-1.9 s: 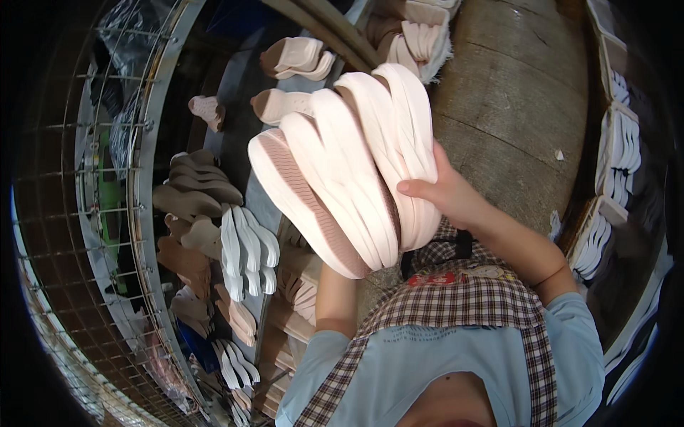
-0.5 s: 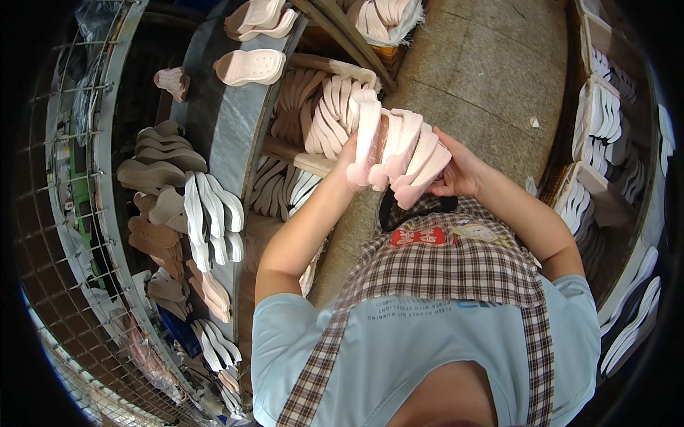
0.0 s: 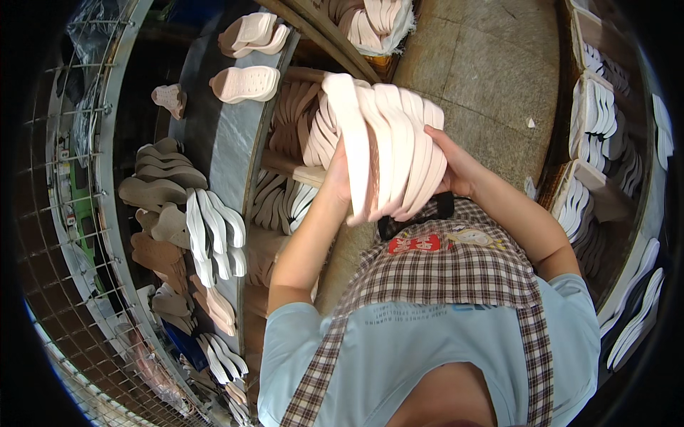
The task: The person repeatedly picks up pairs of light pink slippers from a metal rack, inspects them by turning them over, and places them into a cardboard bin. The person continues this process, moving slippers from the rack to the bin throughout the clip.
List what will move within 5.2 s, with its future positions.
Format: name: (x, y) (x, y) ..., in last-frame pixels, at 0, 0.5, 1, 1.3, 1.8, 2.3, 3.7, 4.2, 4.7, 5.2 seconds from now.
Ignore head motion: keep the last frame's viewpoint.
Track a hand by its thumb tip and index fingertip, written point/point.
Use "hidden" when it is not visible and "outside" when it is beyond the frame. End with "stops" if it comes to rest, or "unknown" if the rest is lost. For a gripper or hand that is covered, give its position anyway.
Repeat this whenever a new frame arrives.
stack of light pink slipper soles: (383, 149) (353, 126) (359, 118) (370, 112) (398, 135) (402, 142) (384, 142) (390, 142) (384, 145) (381, 140)
left hand: (354, 120)/(388, 123) (327, 109)/(365, 104) (310, 112)/(343, 103) (323, 130)/(353, 120) (337, 149)/(363, 135) (341, 142)/(365, 129) (340, 148)/(375, 127) (339, 142)/(373, 118) (326, 128)/(371, 101) (340, 133)/(367, 108)
right hand: (426, 127)/(412, 144) (416, 146)/(428, 101) (426, 158)/(428, 99) (435, 139)/(438, 77) (468, 126)/(447, 97) (467, 141)/(450, 112) (465, 148)/(423, 115) (480, 145)/(440, 116) (472, 150)/(437, 125) (475, 149)/(441, 125)

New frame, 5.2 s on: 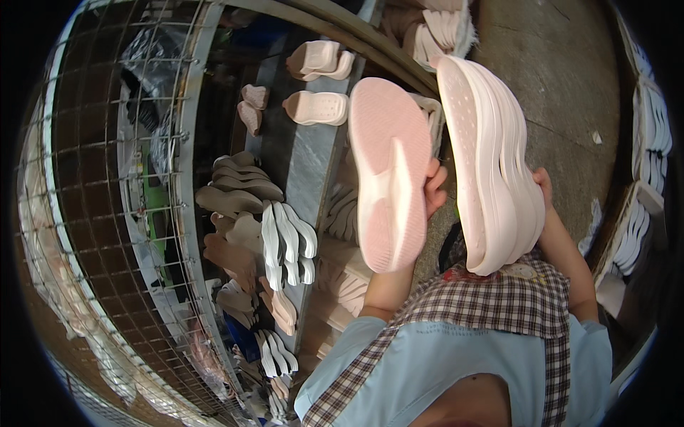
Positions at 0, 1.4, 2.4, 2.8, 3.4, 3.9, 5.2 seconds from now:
stack of light pink slipper soles: (444, 171) (412, 186) (332, 156) (336, 153) hidden hidden hidden
pair of light pink perforated soles: (252, 108) (252, 108) (252, 108) (252, 108) (252, 108) (252, 108) (254, 89)
left hand: (403, 168)/(429, 141) (388, 174)/(387, 172) (337, 161)/(315, 154) (350, 166)/(340, 159) (301, 114)/(275, 114) (251, 135)/(254, 142) (251, 99)/(252, 95)
right hand: (534, 179)/(502, 154) (421, 173)/(427, 153) (404, 182)/(401, 178) (448, 215)/(447, 212) (502, 210)/(505, 205) (480, 189)/(483, 186) (335, 149)/(327, 135)

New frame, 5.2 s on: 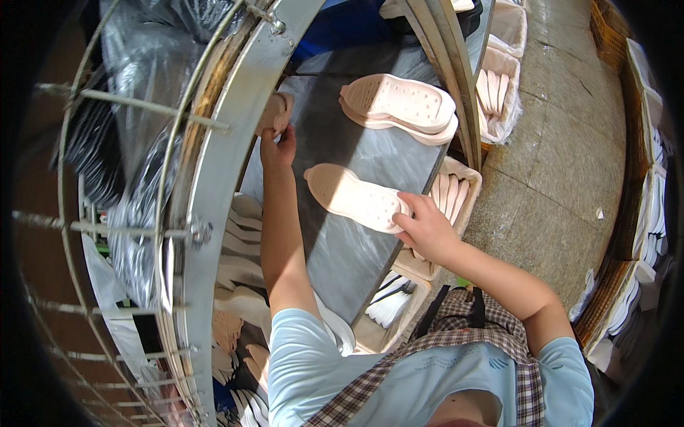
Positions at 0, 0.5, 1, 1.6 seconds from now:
pair of light pink perforated soles: (277, 113) (473, 180) (547, 271) (542, 267)
left hand: (272, 127)/(272, 121) (489, 267)/(470, 201) (535, 278)/(519, 241) (520, 255)/(532, 247)
right hand: (402, 237)/(397, 218) (565, 183)/(519, 163) (579, 254)/(550, 248) (573, 248)/(542, 252)

